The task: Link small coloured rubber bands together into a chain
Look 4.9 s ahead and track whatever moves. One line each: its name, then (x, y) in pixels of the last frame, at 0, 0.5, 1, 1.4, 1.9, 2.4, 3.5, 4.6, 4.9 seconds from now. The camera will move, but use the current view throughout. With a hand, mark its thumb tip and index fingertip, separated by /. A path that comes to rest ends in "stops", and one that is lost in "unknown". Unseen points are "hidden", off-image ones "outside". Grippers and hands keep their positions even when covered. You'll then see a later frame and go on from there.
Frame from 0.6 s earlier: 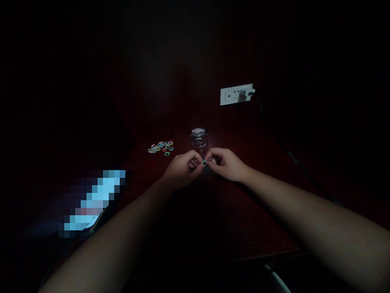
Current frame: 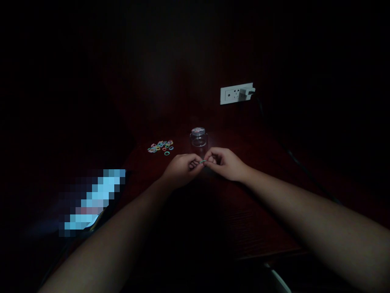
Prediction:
left hand: (203, 166)/(203, 167) (200, 164)/(201, 165) (197, 159)/(197, 161) (200, 161)/(201, 160) (203, 165)/(202, 164) (203, 163)/(200, 164) (205, 165)/(201, 168) (205, 165)/(204, 167) (204, 166)/(206, 163)

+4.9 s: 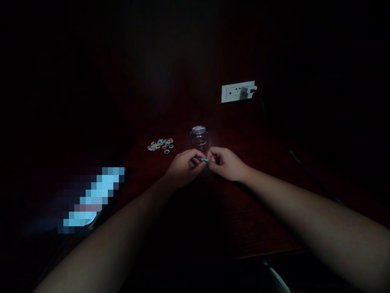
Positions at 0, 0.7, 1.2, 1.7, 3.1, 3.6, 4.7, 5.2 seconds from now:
left hand: (204, 164)/(205, 161) (204, 166)/(206, 154) (204, 164)/(207, 157) (204, 161)/(205, 160) (203, 158)/(201, 153) (205, 161)/(203, 156) stops
right hand: (209, 166)/(210, 164) (208, 162)/(210, 161) (208, 161)/(211, 161) (208, 162)/(209, 160) (207, 158)/(204, 156) (208, 158)/(205, 157) (205, 160)/(203, 159) (206, 159)/(205, 161)

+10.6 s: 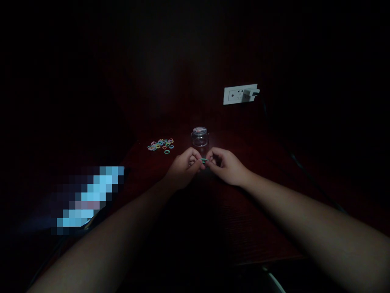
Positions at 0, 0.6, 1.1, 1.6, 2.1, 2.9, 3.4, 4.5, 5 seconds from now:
left hand: (202, 162)/(202, 162) (200, 158)/(202, 161) (203, 160)/(204, 171) (206, 162)/(202, 170) (205, 163)/(203, 166) (204, 161)/(203, 157) (205, 163)/(204, 161) (205, 165)/(203, 156) (204, 162)/(205, 158)

